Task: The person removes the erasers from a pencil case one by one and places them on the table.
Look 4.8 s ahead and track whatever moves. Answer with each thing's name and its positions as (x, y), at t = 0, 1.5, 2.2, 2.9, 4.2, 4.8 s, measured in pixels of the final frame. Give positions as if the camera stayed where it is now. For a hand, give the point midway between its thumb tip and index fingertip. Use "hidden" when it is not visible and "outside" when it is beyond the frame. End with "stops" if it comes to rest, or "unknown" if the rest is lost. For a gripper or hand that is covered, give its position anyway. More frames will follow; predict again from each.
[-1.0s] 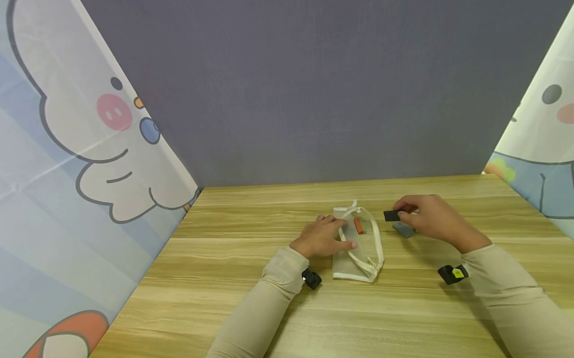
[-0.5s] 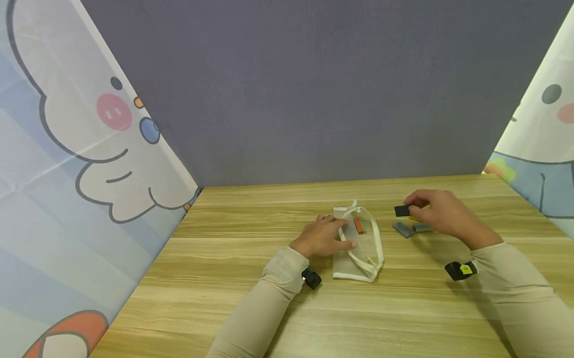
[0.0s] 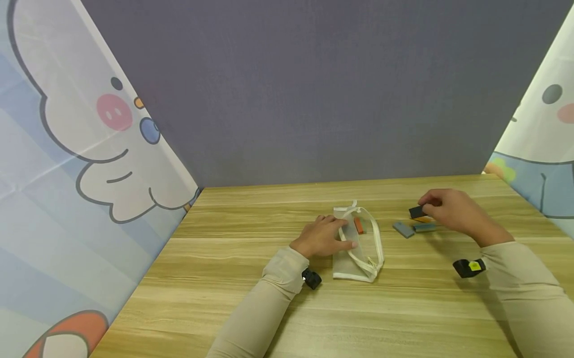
black eraser: (417, 212) (447, 230) stops
left hand: (356, 236) (352, 227) (355, 225) (356, 228) (350, 224) (355, 225)
right hand: (426, 207) (452, 221) (428, 208) (393, 218) (373, 227) (374, 228)

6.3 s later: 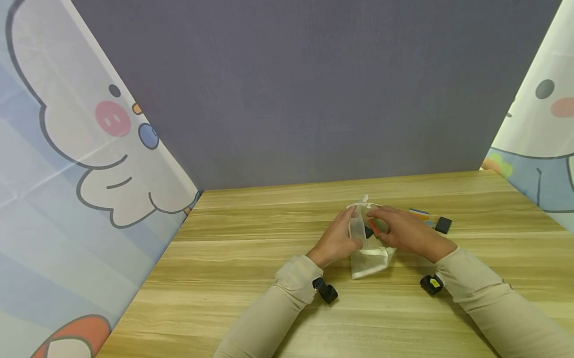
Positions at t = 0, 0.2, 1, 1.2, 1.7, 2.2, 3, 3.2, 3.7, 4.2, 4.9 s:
white mesh pencil case: (370, 242) (370, 242) (368, 240) (368, 240) (369, 240) (370, 239) (369, 237) (367, 238) (362, 240) (360, 239) (357, 239)
orange and green eraser: (376, 227) (376, 227) (376, 224) (375, 222) (375, 221) (376, 219) (383, 212) (385, 212) (393, 211) (400, 214) hidden
black eraser: (369, 232) (369, 232) (366, 231) (365, 230) (365, 229) (366, 229) (364, 229) (364, 232) (359, 235) stops
left hand: (361, 226) (361, 225) (360, 224) (360, 224) (360, 222) (360, 221) (357, 222) (360, 229) (353, 235) (355, 235) (354, 241)
right hand: (375, 229) (375, 230) (376, 230) (376, 230) (375, 230) (377, 225) (386, 216) (388, 215) (397, 212) (407, 216) (415, 230)

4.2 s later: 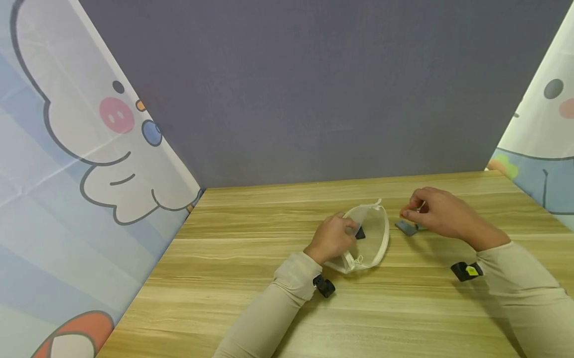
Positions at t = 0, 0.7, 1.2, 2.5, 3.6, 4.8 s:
orange and green eraser: (404, 214) hidden hidden (421, 246) hidden hidden
left hand: (359, 235) (357, 240) (349, 241) (343, 228) (342, 228) (351, 229)
right hand: (412, 216) (419, 230) (425, 231) (413, 233) (377, 235) (367, 238)

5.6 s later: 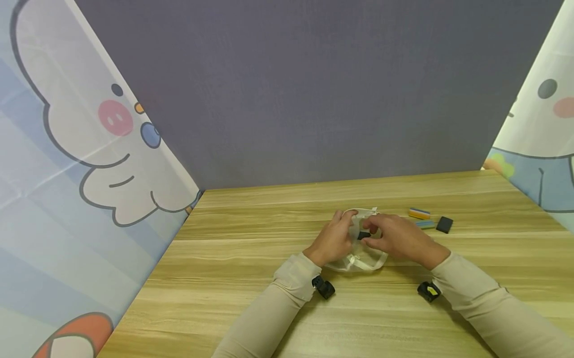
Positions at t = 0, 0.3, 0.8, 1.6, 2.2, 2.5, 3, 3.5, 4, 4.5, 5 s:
white mesh pencil case: (359, 245) (360, 245) (360, 245) (361, 244) (358, 241) (356, 237) (351, 233) (344, 232) stops
black eraser: (364, 235) (365, 235) (366, 235) (367, 233) (364, 227) (364, 225) (366, 222) (366, 221) (371, 217) (383, 208) (394, 203)
left hand: (355, 226) (355, 225) (357, 226) (362, 229) (353, 223) (351, 222) (351, 227) (343, 230) (343, 229) (349, 219) (352, 216)
right hand: (366, 239) (367, 240) (367, 243) (370, 239) (373, 234) (373, 232) (374, 228) (375, 227) (381, 222) (395, 212) (408, 207)

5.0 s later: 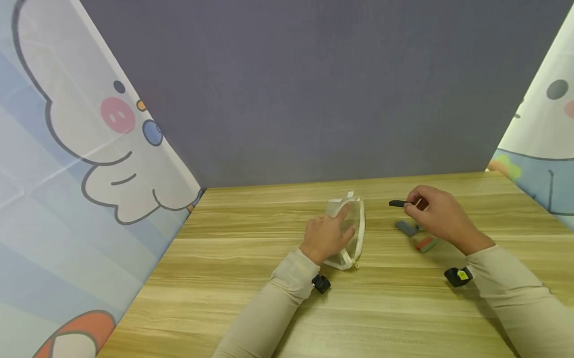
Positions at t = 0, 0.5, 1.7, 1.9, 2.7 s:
black eraser: (398, 204) (411, 199) (435, 202) (438, 204) (444, 212)
left hand: (355, 216) (361, 217) (348, 245) (347, 247) (351, 248)
right hand: (412, 208) (425, 203) (450, 203) (454, 205) (461, 213)

